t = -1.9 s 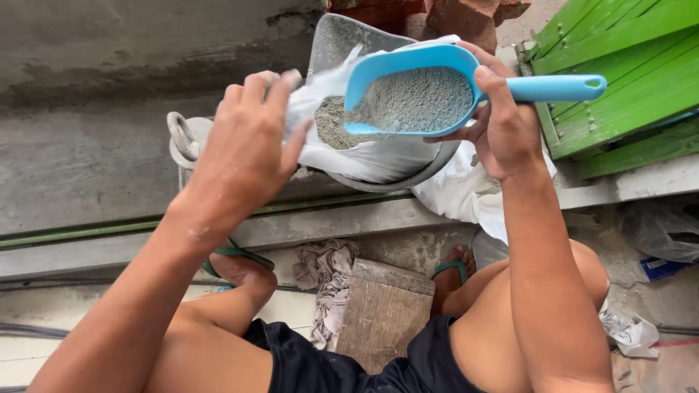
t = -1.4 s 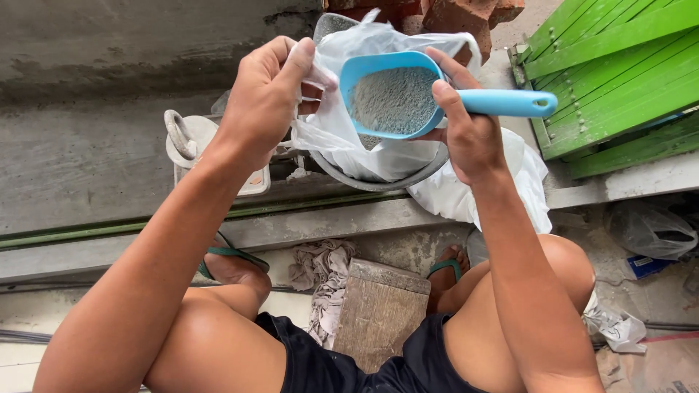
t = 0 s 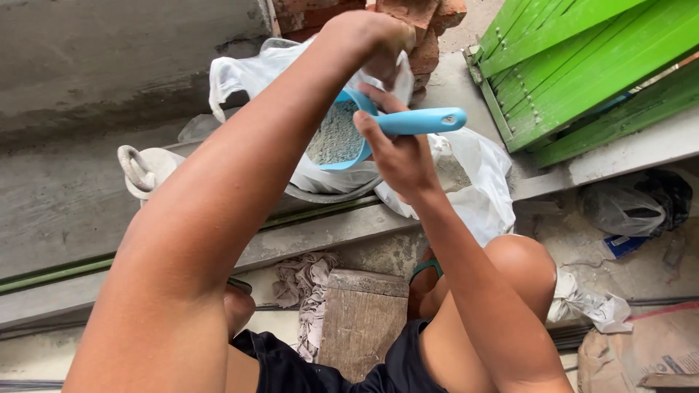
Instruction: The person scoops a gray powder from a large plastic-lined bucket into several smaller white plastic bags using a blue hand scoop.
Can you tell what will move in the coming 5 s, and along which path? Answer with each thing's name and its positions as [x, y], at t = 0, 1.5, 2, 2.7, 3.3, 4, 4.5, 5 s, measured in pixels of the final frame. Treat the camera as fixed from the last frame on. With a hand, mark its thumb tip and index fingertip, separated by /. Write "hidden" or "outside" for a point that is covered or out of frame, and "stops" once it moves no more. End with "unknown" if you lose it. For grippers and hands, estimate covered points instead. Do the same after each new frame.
blue plastic hand scoop: [360, 129] [375, 91] [351, 97] [351, 101] [337, 116] [337, 124] [333, 114] [324, 119]
translucent white plastic bag of powder: [317, 136] [305, 137] [291, 138] [297, 134] [299, 137] [300, 125] [300, 133] [285, 138]
left hand: [386, 84]/[404, 54] [308, 159]/[281, 123] [232, 121]/[235, 146] [218, 125]/[234, 145] [203, 61]/[189, 85] [251, 61]/[245, 75] [243, 52]/[237, 75] [242, 133]/[223, 140]
right hand: [360, 115]/[359, 89] [398, 77]/[391, 50] [372, 83]/[365, 54] [353, 104]/[352, 66] [338, 146]/[316, 107] [337, 155]/[317, 130] [333, 148]/[314, 122] [322, 149]/[303, 119]

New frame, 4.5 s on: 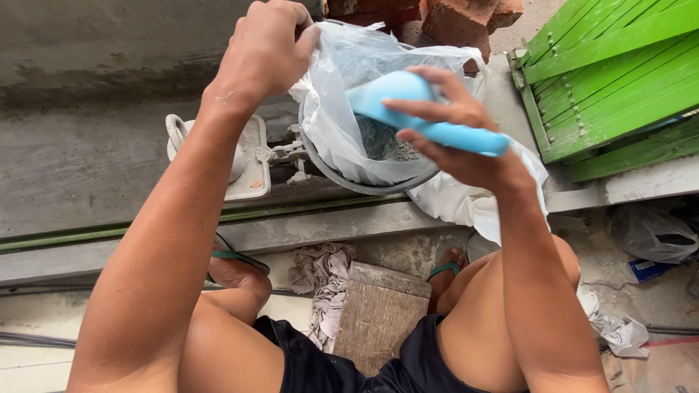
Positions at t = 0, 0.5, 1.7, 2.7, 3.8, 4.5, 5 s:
blue plastic hand scoop: [407, 104] [395, 108] [643, 114] [518, 169] [541, 170] [517, 170] [505, 162]
translucent white plastic bag of powder: [363, 120] [356, 124] [388, 112] stops
white plastic bag of powder: [467, 199] [467, 199] [467, 199] [513, 179] [524, 167] stops
left hand: [316, 30]/[305, 53] [311, 113]/[289, 119] unknown
right hand: [401, 139]/[386, 110] [388, 138]/[373, 106] outside [503, 180]/[507, 160] [544, 170]/[552, 159] [527, 167]/[535, 160] [506, 160]/[518, 154]

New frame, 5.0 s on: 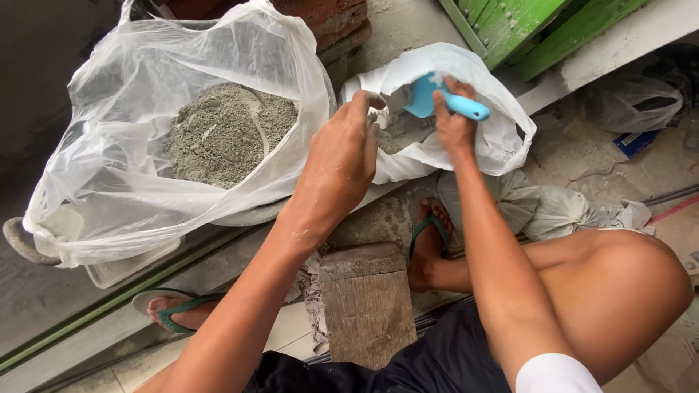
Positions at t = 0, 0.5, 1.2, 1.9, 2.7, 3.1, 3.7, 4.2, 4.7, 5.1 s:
blue plastic hand scoop: [435, 98] [426, 116] [463, 97] [481, 47] [276, 96] [244, 100] [248, 133] [251, 114] [262, 76] [265, 81]
translucent white plastic bag of powder: [202, 133] [202, 133] [202, 133] [202, 133] [173, 181] [159, 187] [208, 167] [213, 171] [165, 173] [123, 204]
white plastic bag of powder: [426, 118] [430, 123] [411, 169] [204, 338] stops
left hand: [372, 128]/[381, 107] [367, 123]/[377, 97] [367, 118]/[376, 93] [236, 44]/[298, 15] [110, 172]/[126, 200] [73, 153]/[72, 201] [269, 60]/[293, 38] outside [63, 179]/[103, 186] outside/[27, 155]
right hand: [435, 95]/[446, 82] [441, 108]/[447, 95] [516, 109]/[505, 96] [602, 54]/[529, 37] [312, 75]/[301, 17] [270, 84]/[260, 25] [275, 122]/[262, 73] [286, 106]/[280, 53] [303, 68]/[292, 13] [298, 66]/[284, 14]

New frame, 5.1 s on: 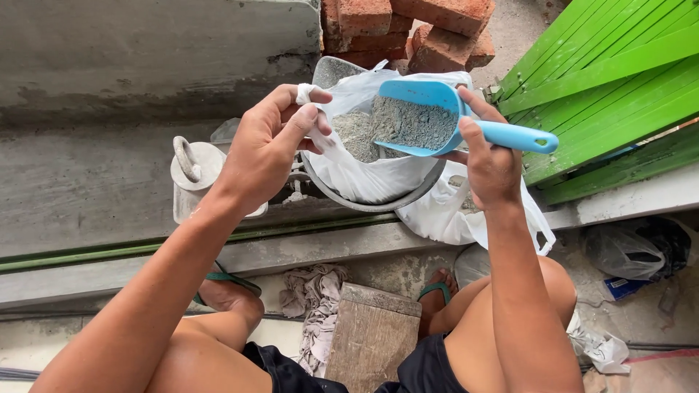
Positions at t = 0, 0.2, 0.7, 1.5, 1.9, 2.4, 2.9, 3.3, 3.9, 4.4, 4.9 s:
blue plastic hand scoop: [435, 119] [429, 125] [399, 135] [403, 127] [414, 133] [402, 132] [404, 152] [411, 156] [411, 152] [380, 142] [385, 132]
translucent white plastic bag of powder: [366, 144] [367, 143] [361, 133] [371, 144] [367, 142] [364, 147] [379, 164] [394, 160] [371, 143] [356, 150] [351, 151]
left hand: [312, 106]/[329, 99] [320, 104]/[335, 99] [331, 141]/[312, 134] [351, 128]/[326, 150] [349, 125]/[332, 149] [328, 152]/[314, 168] [422, 109]/[456, 61] [456, 88]/[463, 69] [330, 141]/[324, 160] [301, 114]/[303, 136] [320, 109]/[321, 118]
right hand: [466, 118]/[466, 90] [443, 131]/[442, 100] [393, 159]/[386, 126] [402, 160]/[394, 129] [413, 146]/[410, 105] [395, 146]/[390, 112] [399, 175]/[387, 141] [405, 180]/[388, 150] [415, 179]/[399, 140] [385, 170]/[371, 138] [387, 162]/[370, 140]

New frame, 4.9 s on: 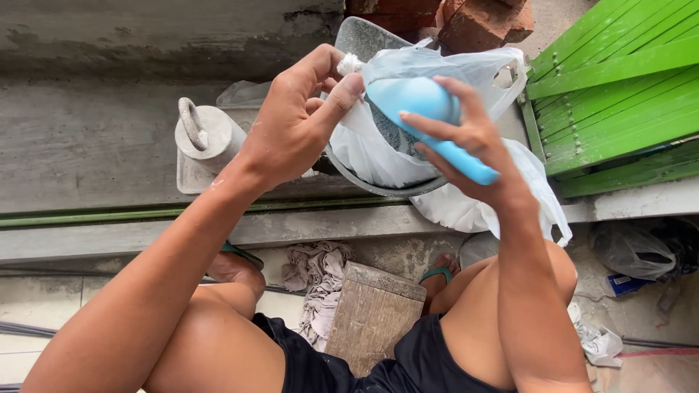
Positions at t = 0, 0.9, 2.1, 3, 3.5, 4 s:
blue plastic hand scoop: [419, 111] [498, 98] [522, 219] [528, 187] [507, 172] [493, 166]
translucent white plastic bag of powder: [382, 131] [405, 118] [403, 109] stops
white plastic bag of powder: [472, 202] [472, 202] [484, 180] [499, 178] stops
left hand: [358, 80]/[356, 91] [362, 87]/[362, 82] [470, 160]/[468, 161] [477, 114]/[482, 127] [489, 108]/[490, 116] [491, 102]/[494, 108]
right hand: [418, 145]/[402, 120] [484, 126]/[483, 91] [548, 223]/[557, 215] [517, 182]/[532, 171] [514, 166]/[521, 169] [496, 170]/[507, 157]

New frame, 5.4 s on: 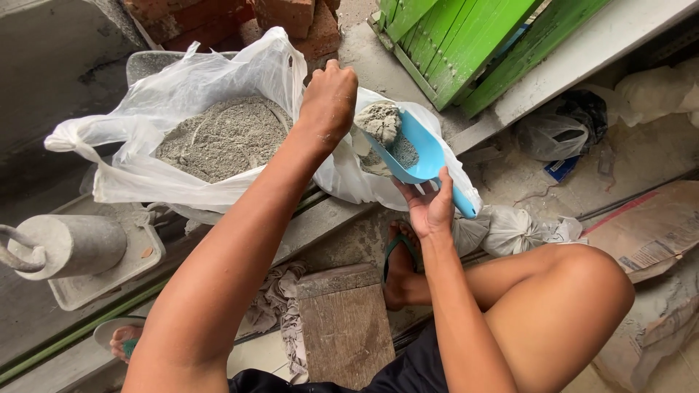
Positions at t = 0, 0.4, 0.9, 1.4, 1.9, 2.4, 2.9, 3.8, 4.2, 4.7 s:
blue plastic hand scoop: [410, 150] [398, 156] [445, 120] [334, 95] [264, 111] [269, 111] [279, 110] [282, 89] [244, 112] [232, 122]
translucent white plastic bag of powder: [202, 133] [202, 133] [202, 133] [242, 152] [204, 157] [228, 151] [234, 146] [227, 148] [197, 165] [178, 175]
left hand: [328, 96]/[346, 89] [327, 97]/[345, 92] [350, 58]/[351, 47] [168, 142]/[160, 131] [63, 124]/[85, 161] [204, 65]/[180, 18] [156, 49]/[179, 39] [155, 188]/[172, 190] [182, 195]/[146, 188] [85, 172]/[92, 142]
right hand: [443, 167]/[432, 159] [434, 175]/[429, 165] [500, 152]/[477, 133] [419, 96]/[380, 73] [293, 89]/[282, 61] [301, 93]/[292, 64] [311, 92]/[307, 63] [302, 79]/[300, 42] [266, 97]/[261, 64] [254, 102]/[246, 70]

